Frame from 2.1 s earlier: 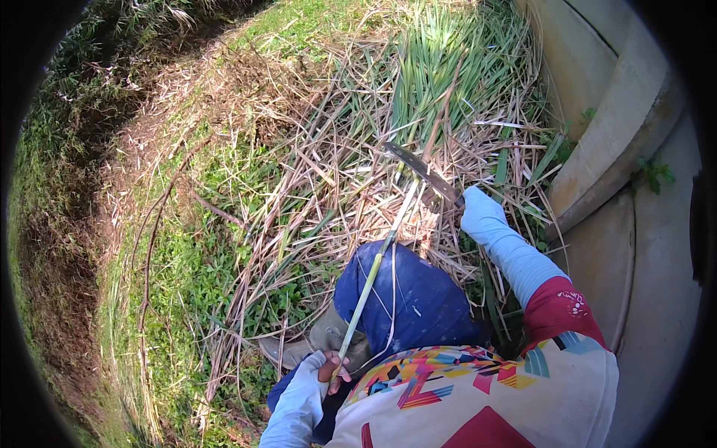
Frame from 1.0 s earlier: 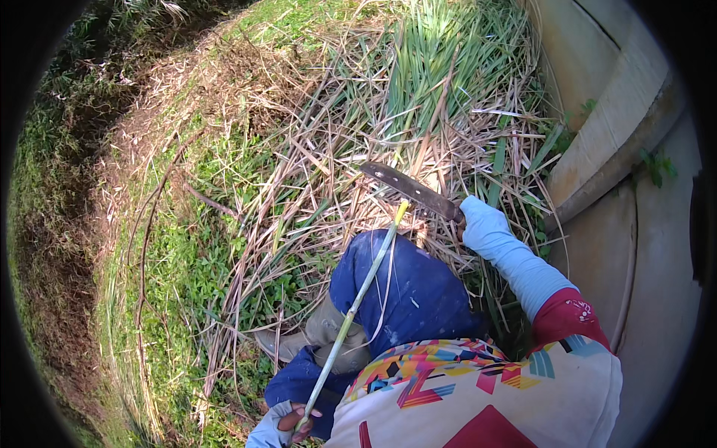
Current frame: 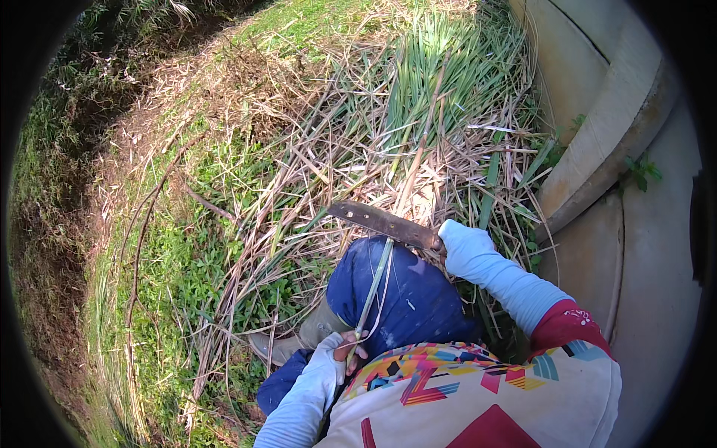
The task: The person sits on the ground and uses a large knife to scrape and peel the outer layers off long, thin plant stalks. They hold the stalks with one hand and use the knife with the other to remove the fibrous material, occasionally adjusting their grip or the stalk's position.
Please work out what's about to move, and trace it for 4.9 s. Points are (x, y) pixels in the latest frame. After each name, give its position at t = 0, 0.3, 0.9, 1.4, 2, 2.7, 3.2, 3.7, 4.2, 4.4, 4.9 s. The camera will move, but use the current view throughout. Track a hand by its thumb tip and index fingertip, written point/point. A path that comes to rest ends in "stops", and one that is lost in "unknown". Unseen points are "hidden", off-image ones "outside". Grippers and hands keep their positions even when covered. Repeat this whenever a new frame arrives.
large knife with holes in the blade: (392, 226) (397, 220) (375, 258) (461, 170) (399, 215) (383, 229) (420, 194) (393, 223) (417, 170) (372, 248) (419, 156)
long yellow-green plant stalk: (375, 284) (370, 290) (351, 288) (349, 283) (349, 284) (358, 266) (370, 262) (374, 260) (364, 255) (358, 259) (362, 242)
left hand: (349, 336)/(360, 338) (340, 346)/(348, 346) (321, 347)/(321, 339) (304, 363)/(299, 350) (301, 358)/(299, 347) (292, 368)/(286, 354) (281, 389)/(288, 392) (352, 309)/(352, 301) (328, 335)/(325, 335) (332, 327)/(326, 329) (330, 324)/(334, 329)
right hand: (444, 257)/(445, 240) (454, 235)/(453, 224) (435, 263)/(429, 246) (471, 206)/(478, 194) (450, 238)/(448, 227) (442, 244)/(443, 230) (463, 230)/(468, 219) (448, 247)/(448, 232) (451, 224)/(456, 207) (430, 257)/(428, 245) (454, 214)/(460, 199)

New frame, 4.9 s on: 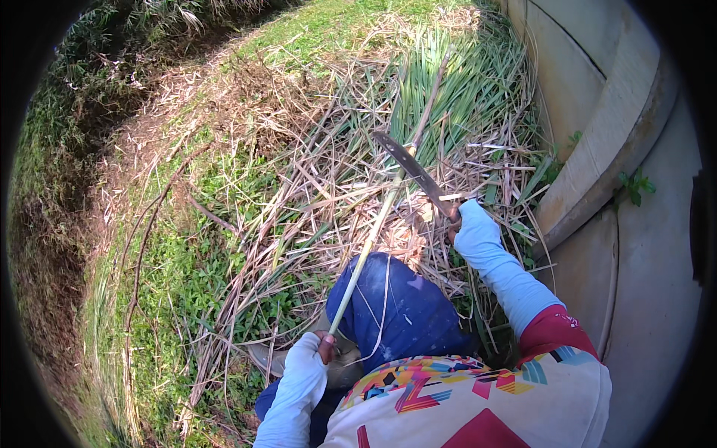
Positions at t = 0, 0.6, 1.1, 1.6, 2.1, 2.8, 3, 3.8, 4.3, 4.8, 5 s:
large knife with holes in the blade: (420, 175) (455, 132) (392, 240) (402, 228) (445, 182) (427, 196) (393, 260) (434, 166) (435, 170) (378, 281) (440, 170)
long yellow-green plant stalk: (363, 258) (371, 263) (376, 277) (383, 283) (388, 278) (387, 266) (374, 282) (376, 263) (379, 263) (382, 262) (376, 262)
left hand: (330, 336)/(334, 342) (317, 352)/(324, 360) (324, 360)/(327, 370) (340, 355)/(338, 354) (353, 341)/(351, 337) (329, 362)/(328, 357) (327, 362)/(327, 361) (311, 366)/(318, 372) (308, 376)/(312, 377) stops
right hand: (453, 232)/(460, 217) (473, 184)/(480, 175) (445, 256)/(444, 241) (445, 261)/(446, 240) (472, 231)/(478, 217) (470, 231)/(469, 218) (450, 262)/(440, 244) (463, 213)/(465, 202) (471, 208)/(473, 200) (436, 275)/(429, 263) (471, 211)/(473, 203)

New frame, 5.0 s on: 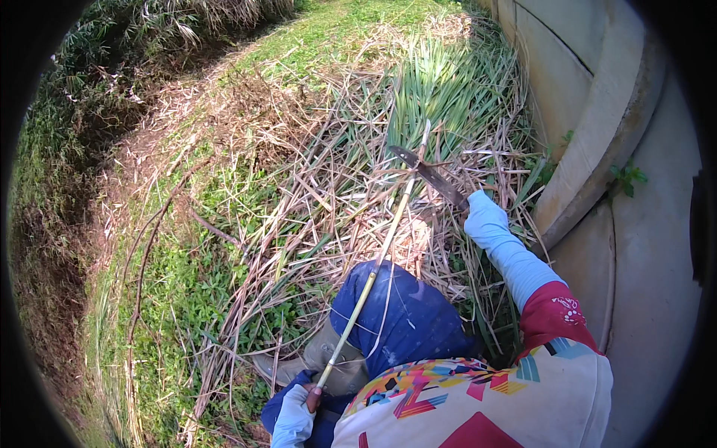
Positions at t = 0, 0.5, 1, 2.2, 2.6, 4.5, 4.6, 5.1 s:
large knife with holes in the blade: (434, 178) (407, 227) (384, 258) (456, 154) (401, 223) (392, 246) (393, 243) (388, 231)
long yellow-green plant stalk: (375, 271) (377, 275) (366, 282) (371, 281) (366, 290) (369, 282) stops
left hand: (316, 388)/(320, 389) (318, 396)/(321, 400) (325, 385)/(322, 383) (316, 410)/(317, 411) (312, 415)/(311, 414) (305, 386)/(312, 393) stops
right hand: (466, 217)/(468, 208) (454, 252)/(453, 234) (438, 267)/(436, 257) (485, 192)/(489, 183) (455, 236)/(457, 223) (443, 261)/(441, 244) (444, 254)/(443, 239) (442, 239)/(439, 229)

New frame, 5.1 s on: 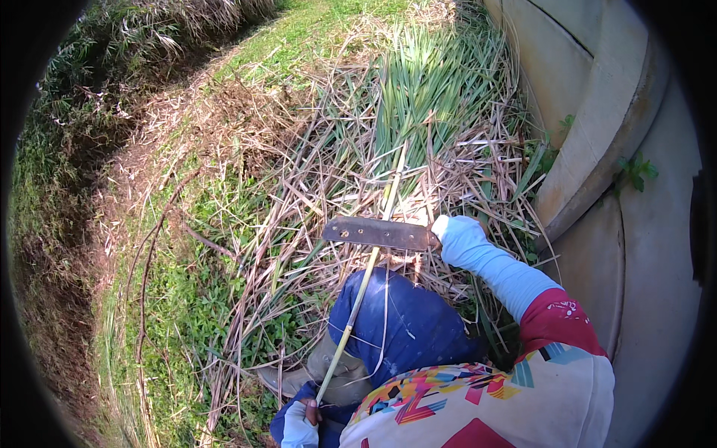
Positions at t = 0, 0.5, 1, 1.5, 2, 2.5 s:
large knife with holes in the blade: (385, 234) (452, 190) (417, 243) hidden hidden hidden
long yellow-green plant stalk: (365, 282) (365, 290) (322, 368) outside outside outside
left hand: (309, 399)/(318, 404) (314, 386)/(322, 392) (302, 404)/(306, 417) outside outside outside
right hand: (442, 238)/(439, 228) (465, 230)/(474, 222) (405, 210)/(384, 177) (338, 249)/(341, 245) (327, 446)/outside (365, 354)/(353, 343)

